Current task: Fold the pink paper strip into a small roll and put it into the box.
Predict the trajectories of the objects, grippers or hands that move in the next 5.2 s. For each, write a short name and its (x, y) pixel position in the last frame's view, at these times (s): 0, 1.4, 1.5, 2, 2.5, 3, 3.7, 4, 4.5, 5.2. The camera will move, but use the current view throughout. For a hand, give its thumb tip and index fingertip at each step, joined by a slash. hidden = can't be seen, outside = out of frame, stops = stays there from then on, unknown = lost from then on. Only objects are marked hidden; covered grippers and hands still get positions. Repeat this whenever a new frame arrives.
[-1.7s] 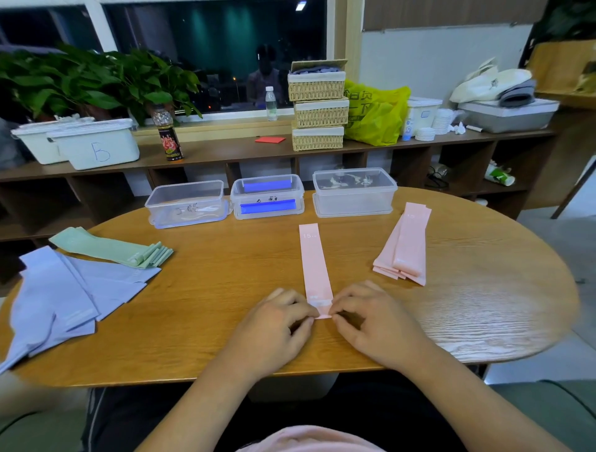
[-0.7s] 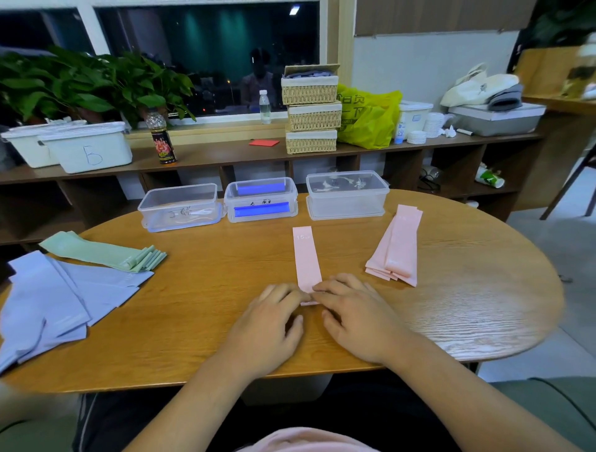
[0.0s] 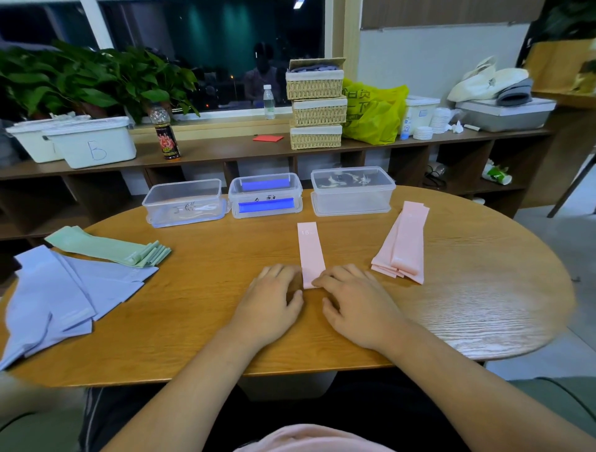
pink paper strip: (311, 256) (312, 267) (312, 267) (312, 262) (312, 258) (310, 253) (310, 274) (309, 272) (307, 271) (308, 262)
left hand: (302, 287)/(304, 264) (297, 294)/(312, 278) (298, 294)/(312, 283) (299, 293)/(313, 275) (301, 292)/(312, 267) (296, 285)/(293, 255) (294, 293)/(310, 282) (293, 292)/(307, 276) (297, 292)/(307, 272) (301, 285)/(306, 261)
right hand: (322, 295)/(310, 278) (320, 299)/(310, 285) (320, 298)/(310, 280) (326, 294)/(319, 275) (327, 287)/(318, 269) (318, 271)/(312, 260) (320, 294)/(311, 282) (318, 292)/(309, 274) (325, 292)/(316, 283) (331, 288)/(322, 261)

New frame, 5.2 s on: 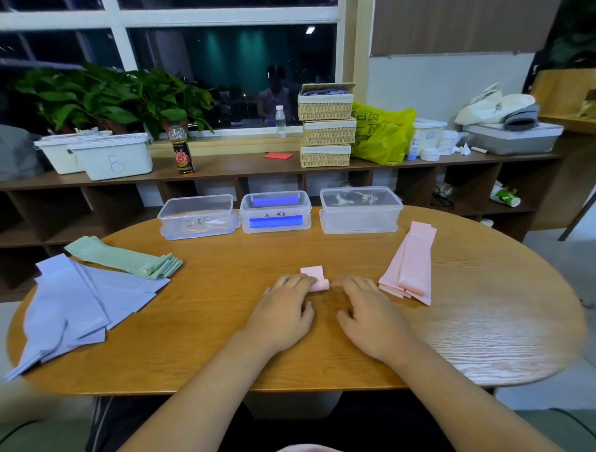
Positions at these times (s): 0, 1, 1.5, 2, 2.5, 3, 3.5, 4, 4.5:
pink paper strip: (316, 279) (307, 261) (308, 275) (305, 278) (309, 276) (314, 271) (311, 271) stops
clear plastic box: (197, 216) (197, 216) (197, 216) (197, 216) (197, 216) (197, 216) (197, 216) (196, 227) (226, 247)
left hand: (309, 301)/(314, 278) (289, 283)/(288, 259) (324, 291)/(310, 255) (321, 289)/(308, 257) (313, 292)/(306, 260) (308, 292)/(289, 251) (221, 243)/(209, 228) (220, 253)/(211, 249) (235, 280)/(235, 276)
right hand: (339, 306)/(330, 279) (312, 262)/(309, 255) (312, 273)/(300, 280) (312, 274)/(297, 280) (302, 281)/(296, 275) (311, 272)/(306, 267) stops

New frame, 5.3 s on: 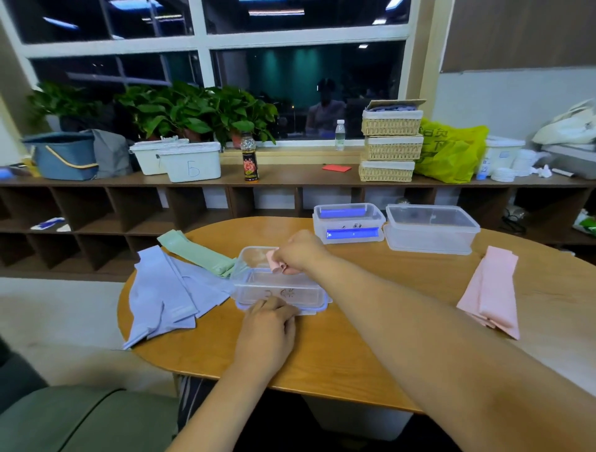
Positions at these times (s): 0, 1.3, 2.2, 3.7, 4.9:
pink paper strip: (275, 260) (255, 271) (264, 273) stops
pink paper strip: (498, 287) (498, 287) (498, 287) (503, 283) (409, 295)
clear plastic box: (277, 279) (279, 277) (289, 279) (293, 274) (293, 274)
left hand: (289, 319)/(298, 311) (294, 315)/(304, 312) (290, 312)/(304, 305) (389, 314)/(393, 313) (372, 322)/(369, 324)
right hand: (281, 263)/(283, 261) (257, 273)/(265, 266) (292, 280)/(291, 289) (496, 319)/(487, 320) (412, 307)/(413, 297)

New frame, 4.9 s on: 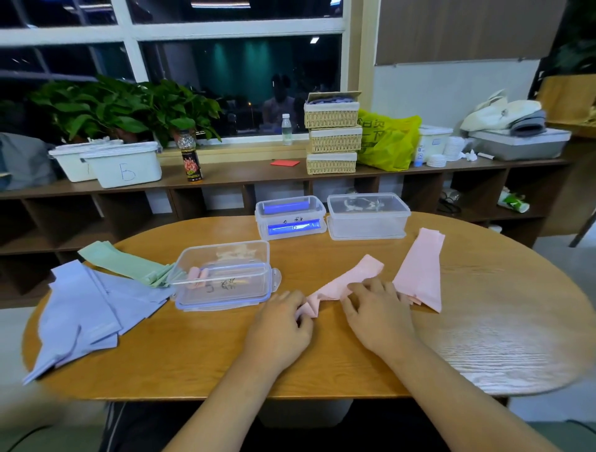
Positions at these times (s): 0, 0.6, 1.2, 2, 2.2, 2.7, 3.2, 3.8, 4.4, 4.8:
pink paper strip: (343, 282) (331, 289) (333, 293) (333, 297) (333, 299) (333, 301) (333, 302) (334, 301) (334, 297) (332, 295)
left hand: (307, 314)/(303, 316) (330, 334)/(338, 330) (336, 345)/(342, 334) (333, 351)/(335, 343) (331, 347)/(333, 338) (333, 354)/(333, 349) (336, 354)/(335, 350) (333, 346)/(335, 343) (325, 346)/(334, 333) (328, 342)/(334, 325)
right hand: (346, 294)/(350, 284) (348, 297)/(340, 292) (352, 298)/(335, 288) (342, 350)/(335, 342) (342, 351)/(337, 345) (343, 354)/(339, 351) (341, 355)/(337, 350) (350, 348)/(333, 345) (351, 339)/(331, 333) (352, 336)/(334, 333)

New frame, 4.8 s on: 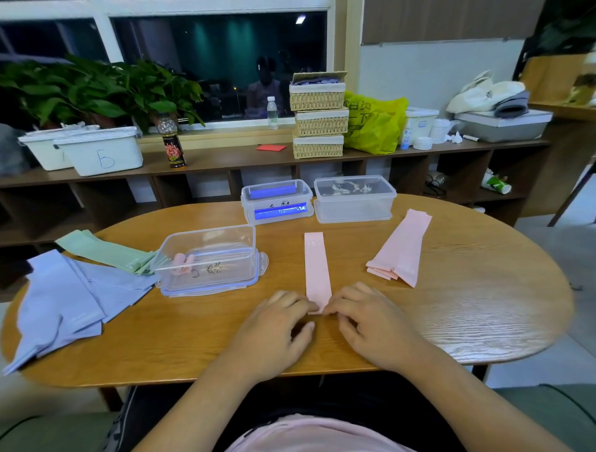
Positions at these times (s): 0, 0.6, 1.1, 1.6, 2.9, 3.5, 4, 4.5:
pink paper strip: (317, 273) (317, 270) (316, 267) (316, 263) stops
left hand: (315, 321)/(321, 304) (299, 304)/(317, 284) (297, 303)/(315, 280) (300, 303)/(316, 279) (294, 285)/(311, 270) (302, 292)/(315, 278) (296, 285)/(302, 261) (293, 286)/(299, 263)
right hand: (338, 314)/(321, 312) (332, 310)/(320, 300) (328, 301)/(316, 290) (330, 298)/(319, 286) (326, 292)/(314, 283) (337, 287)/(322, 283) (325, 282)/(317, 270) (321, 280)/(316, 273)

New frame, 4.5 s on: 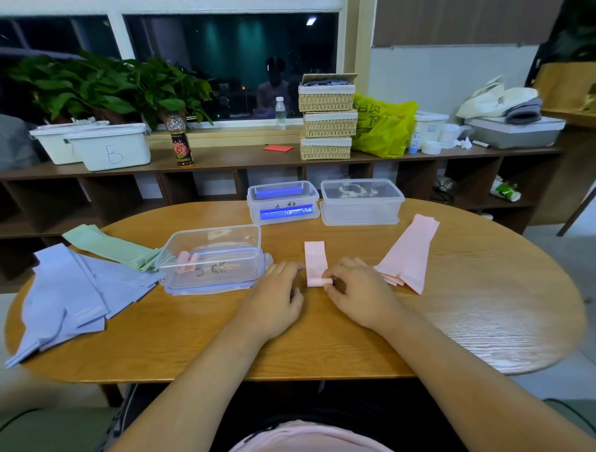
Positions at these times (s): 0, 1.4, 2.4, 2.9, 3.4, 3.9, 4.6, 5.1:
pink paper strip: (317, 264) (319, 270) (318, 261) (316, 254) (312, 261) (307, 271) (311, 275) (283, 255)
left hand: (297, 288)/(304, 265) (306, 301)/(321, 276) (307, 279)/(315, 256) (302, 278)/(300, 247) (324, 282)/(307, 236) (322, 284)/(313, 251) (317, 287)/(307, 265) (256, 282)/(250, 266)
right hand: (325, 284)/(321, 276) (346, 292)/(332, 273) (334, 272)/(322, 254) (318, 256)/(316, 249) (321, 263)/(310, 257) (316, 268)/(301, 266) (309, 273)/(303, 268) (284, 255)/(287, 255)

